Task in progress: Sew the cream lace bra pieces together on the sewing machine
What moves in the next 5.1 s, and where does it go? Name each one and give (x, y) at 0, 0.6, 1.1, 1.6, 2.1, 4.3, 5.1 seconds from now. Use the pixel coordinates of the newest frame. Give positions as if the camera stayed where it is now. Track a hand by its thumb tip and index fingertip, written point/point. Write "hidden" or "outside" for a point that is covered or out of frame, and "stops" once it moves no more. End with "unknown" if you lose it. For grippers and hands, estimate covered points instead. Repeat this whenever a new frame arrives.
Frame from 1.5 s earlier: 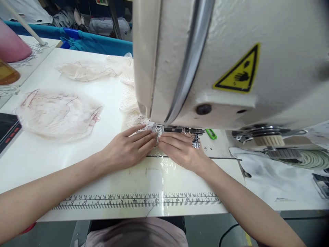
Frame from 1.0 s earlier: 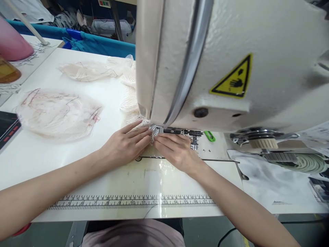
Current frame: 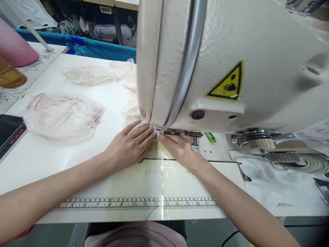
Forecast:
cream lace bra piece: (64, 118) (64, 118) (64, 118) (64, 118) (64, 118) hidden (143, 155)
right hand: (166, 139)/(159, 138) (167, 133)/(159, 132) (161, 144)/(157, 134) (160, 145)/(158, 135) (161, 143)/(160, 133) (171, 134)/(168, 131) (169, 140)/(161, 136)

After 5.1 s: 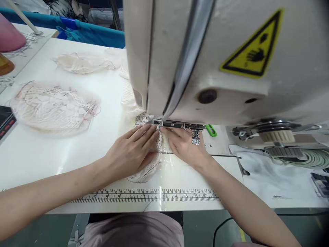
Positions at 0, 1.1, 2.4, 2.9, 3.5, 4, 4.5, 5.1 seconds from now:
cream lace bra piece: (141, 148) (144, 147) (144, 143) (148, 138) (143, 134) (143, 131) (141, 129) (137, 124)
left hand: (156, 151)/(161, 133) (158, 149)/(161, 131) (132, 175)/(139, 171) (150, 149)/(152, 150) (149, 150)/(152, 148) (149, 149)/(156, 145) (148, 145)/(152, 143) (141, 139)/(147, 139)
right hand: (168, 134)/(160, 129) (170, 132)/(162, 124) (173, 145)/(166, 150) (163, 154)/(164, 152) (164, 149)/(158, 149) (165, 146)/(159, 147) (163, 146)/(155, 146) (156, 143)/(150, 142)

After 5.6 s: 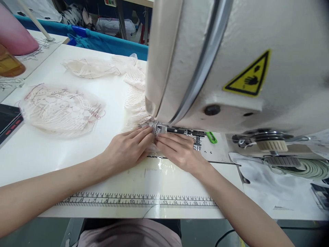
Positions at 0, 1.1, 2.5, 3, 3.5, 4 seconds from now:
cream lace bra piece: (141, 126) (141, 123) (139, 123) (140, 122) (141, 121) (140, 118)
left hand: (148, 144)/(153, 135) (153, 146)/(160, 141) (148, 145)/(158, 134) (148, 145)/(159, 135) (150, 145)/(158, 133) (149, 144)/(156, 135)
right hand: (163, 144)/(158, 144) (169, 141)/(161, 135) (163, 144)/(155, 145) (167, 143)/(158, 142) (168, 140)/(159, 139) (166, 141)/(159, 138)

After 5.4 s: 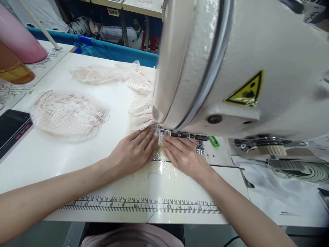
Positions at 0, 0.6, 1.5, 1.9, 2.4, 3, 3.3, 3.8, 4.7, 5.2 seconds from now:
cream lace bra piece: (143, 120) (142, 120) (143, 115) (140, 114) (144, 121) stops
cream lace bra piece: (69, 115) (69, 115) (69, 115) (69, 115) (65, 113) (153, 168) (151, 160) (152, 149) (148, 144) (149, 143)
left hand: (155, 148)/(157, 138) (154, 146)/(161, 139) (154, 146)/(157, 134) (153, 145)/(158, 131) (79, 117)/(82, 118) (159, 185)/(164, 175) (160, 169)/(161, 162) (160, 152)/(165, 140) (158, 149)/(162, 137) (158, 148)/(163, 137)
right hand: (165, 147)/(165, 143) (166, 146)/(164, 140) (164, 146)/(165, 137) (169, 144)/(168, 138) (172, 143)/(168, 141) (179, 140)/(173, 135) (178, 151)/(165, 152) (177, 145)/(166, 143) (174, 143)/(165, 145) (174, 145)/(164, 141)

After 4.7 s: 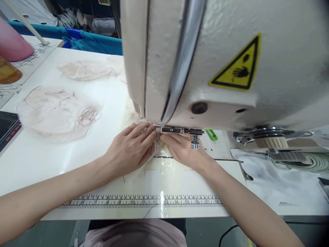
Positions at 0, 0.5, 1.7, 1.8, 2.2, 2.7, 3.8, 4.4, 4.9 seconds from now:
cream lace bra piece: (142, 141) (143, 140) (143, 133) (142, 132) (142, 130) (141, 129) (140, 128) stops
left hand: (153, 145)/(158, 133) (153, 144)/(158, 133) (143, 140)/(146, 145) (143, 140)/(147, 143) (145, 145)/(156, 135) (143, 145)/(156, 133) (141, 143)/(153, 135) (146, 146)/(153, 133) (149, 147)/(154, 134)
right hand: (169, 138)/(160, 140) (170, 141)/(160, 137) (164, 144)/(156, 141) (164, 143)/(157, 145) (163, 144)/(154, 145) (164, 143)/(154, 145) (161, 142)/(153, 141) (158, 143)/(153, 142) (163, 142)/(159, 142)

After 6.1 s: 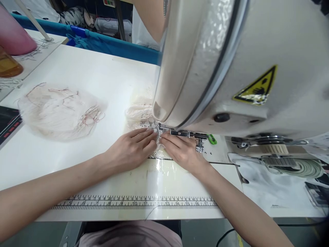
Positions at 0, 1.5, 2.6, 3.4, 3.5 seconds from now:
cream lace bra piece: (143, 123) (145, 131) stops
left hand: (152, 146)/(155, 142) (148, 154)/(143, 162) (147, 151)/(158, 136) (151, 152)/(158, 134) (150, 152)/(157, 134)
right hand: (167, 143)/(161, 141) (160, 158)/(158, 162) (155, 159)/(152, 160) (164, 154)/(157, 155) (164, 153)/(158, 154)

